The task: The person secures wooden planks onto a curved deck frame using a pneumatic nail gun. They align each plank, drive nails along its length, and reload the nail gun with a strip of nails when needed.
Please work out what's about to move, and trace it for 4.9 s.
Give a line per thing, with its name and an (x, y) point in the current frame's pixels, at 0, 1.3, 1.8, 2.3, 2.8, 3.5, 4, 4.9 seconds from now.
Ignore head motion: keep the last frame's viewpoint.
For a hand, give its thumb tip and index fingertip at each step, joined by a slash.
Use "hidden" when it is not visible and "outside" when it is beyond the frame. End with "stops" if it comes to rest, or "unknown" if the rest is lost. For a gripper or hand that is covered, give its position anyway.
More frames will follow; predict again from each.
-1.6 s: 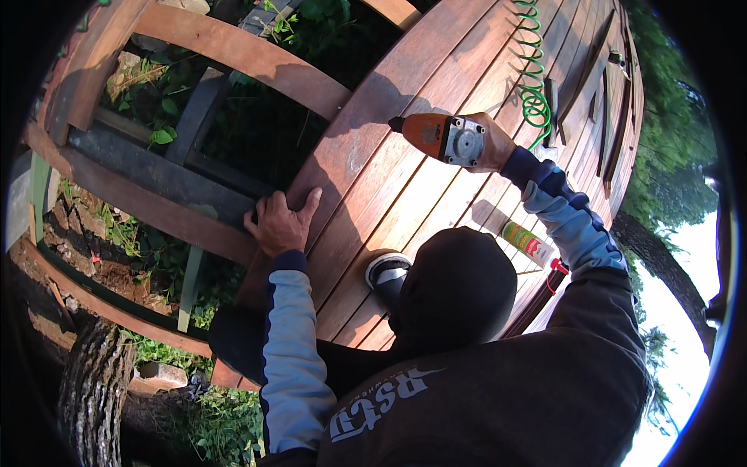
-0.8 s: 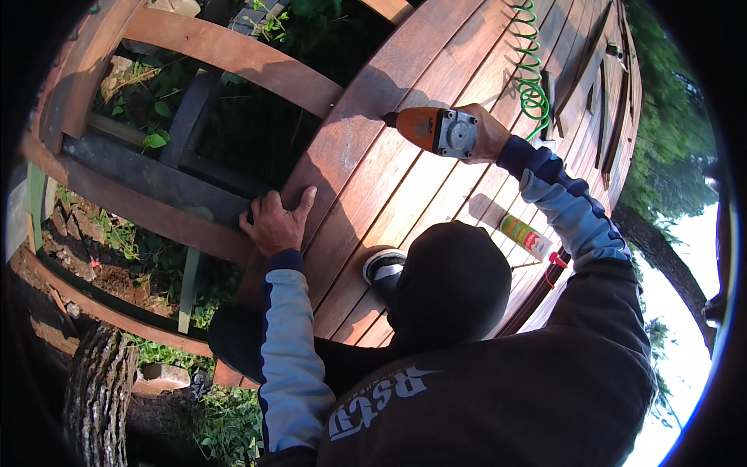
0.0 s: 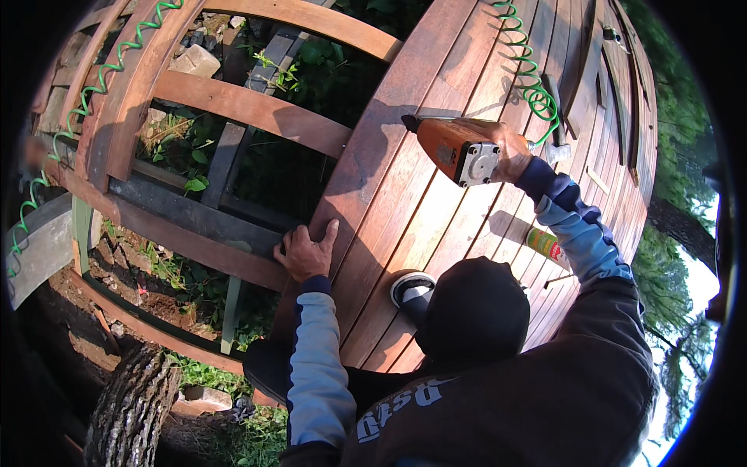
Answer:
orange pneumatic nail gun: (458, 149) (475, 289) (577, 280) (623, 135) (547, 59) (448, 75) stops
left hand: (335, 222)/(308, 234) (331, 347)/(305, 341) (355, 457)/(360, 456) (423, 419)/(421, 417) (378, 247)/(382, 259) (398, 124)/(367, 128) stops
right hand: (466, 176)/(449, 128) (487, 295)/(470, 267) (583, 300)/(575, 264) (633, 170)/(616, 110) (571, 83)/(536, 40) (468, 89)/(431, 60) (470, 91)/(440, 66) (467, 86)/(443, 68)

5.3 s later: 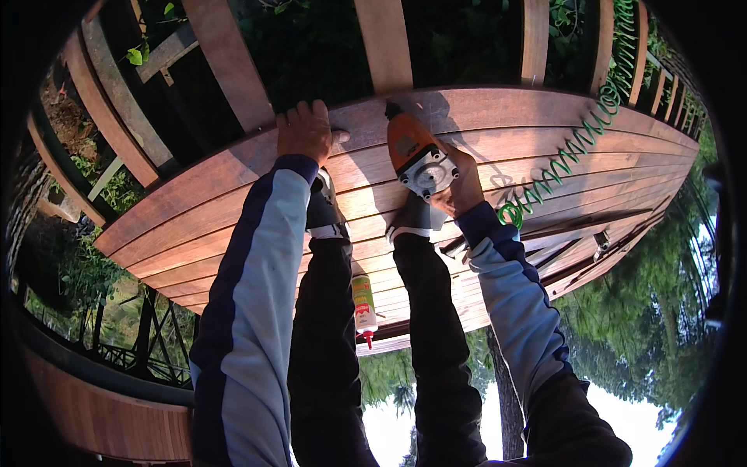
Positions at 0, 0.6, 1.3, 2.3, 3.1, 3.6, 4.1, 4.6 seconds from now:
orange pneumatic nail gun: (418, 154) (418, 157) (418, 185) (417, 189) (432, 158) (435, 153) (445, 151) (438, 152)
right hand: (420, 174)/(422, 140) (421, 168)/(421, 142) (425, 216)/(428, 161) (425, 214)/(424, 162) (429, 186)/(438, 139) (433, 178)/(443, 131) (440, 172)/(447, 136) (437, 170)/(442, 130)

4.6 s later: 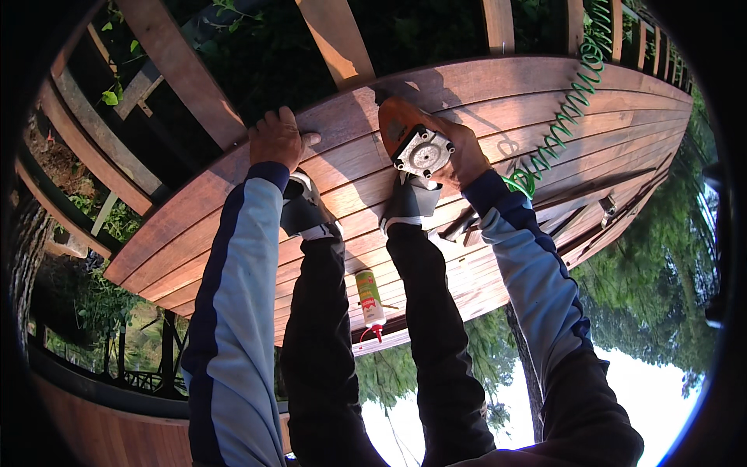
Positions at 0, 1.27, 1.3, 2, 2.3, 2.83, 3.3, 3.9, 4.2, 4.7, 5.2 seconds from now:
orange pneumatic nail gun: (414, 138) (419, 166) (420, 169) (419, 170) (420, 157) (503, 210) (532, 108) (529, 94) stops
left hand: (315, 138)/(285, 120) (313, 135)/(283, 119) (313, 135)/(283, 119) (311, 136)/(280, 120) (311, 135)/(277, 119) (311, 141)/(287, 106) (359, 118)/(312, 94) stops
right hand: (416, 155)/(415, 115) (424, 197)/(424, 144) (426, 198)/(426, 144) (422, 194)/(424, 145) (431, 183)/(428, 141) (493, 234)/(512, 190) (517, 129)/(522, 115) (515, 111)/(519, 102) stops

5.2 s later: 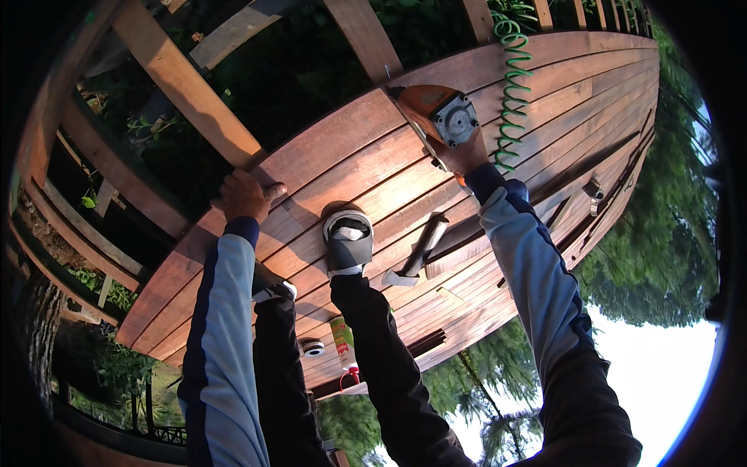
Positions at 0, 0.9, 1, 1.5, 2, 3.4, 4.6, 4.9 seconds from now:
orange pneumatic nail gun: (440, 114) (437, 146) (439, 145) (439, 153) (436, 152) (452, 146) (454, 140) (479, 122)
right hand: (423, 133)/(429, 126) (422, 167)/(429, 156) (422, 166)/(429, 156) (424, 173)/(431, 163) (424, 172)/(432, 163) (438, 164)/(446, 155) (443, 160)/(450, 148) (459, 141)/(464, 129)

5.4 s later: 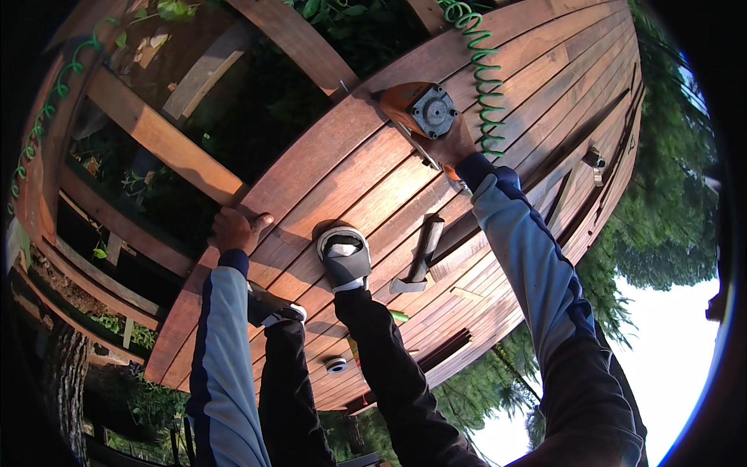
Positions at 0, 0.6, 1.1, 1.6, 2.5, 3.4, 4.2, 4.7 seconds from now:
orange pneumatic nail gun: (418, 110) (413, 105) (419, 104) (476, 140) (631, 306) (712, 210) (665, 217) (702, 173)
green coiled air hose: (486, 68) (486, 68) (486, 68) (486, 68) (486, 68) (486, 68) (447, 4) hidden
left hand: (269, 219)/(227, 215) (270, 220)/(230, 216) (272, 219)/(230, 215) (269, 219)/(225, 211) (272, 392)/(265, 385) (521, 97)/(499, 105) (470, 6)/(462, 2) unknown
right hand: (409, 133)/(409, 118) (403, 126)/(405, 116) (407, 126)/(408, 116) (460, 172)/(464, 146) (619, 324)/(637, 291) (713, 218)/(708, 210) (668, 219)/(661, 215) (703, 175)/(695, 169)

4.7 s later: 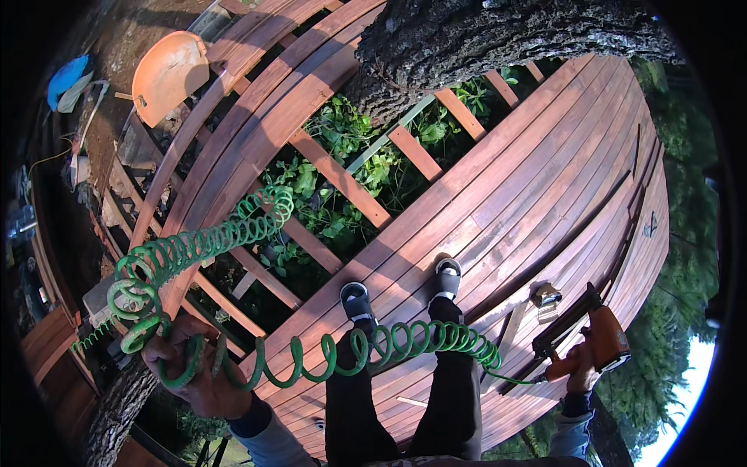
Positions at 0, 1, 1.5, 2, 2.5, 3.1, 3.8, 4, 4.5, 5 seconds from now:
orange pneumatic nail gun: (593, 339) (553, 239) (395, 289) (361, 285) (355, 287) (357, 287) (361, 286) (362, 289) (373, 296) (375, 298)
green coiled air hose: (146, 304) (374, 192) stops
left hand: (197, 356)/(177, 351) (412, 327)/(406, 330) (327, 309)/(309, 302) (328, 307)/(306, 293) (329, 307)/(307, 292) unknown
right hand: (584, 345)/(584, 334) (561, 237)/(558, 224) (402, 299)/(389, 280) (365, 294)/(360, 286) (359, 298)/(351, 283) (361, 299)/(352, 281) (366, 299)/(356, 278) (368, 301)/(358, 279) (380, 308)/(366, 285) (382, 309)/(368, 287)

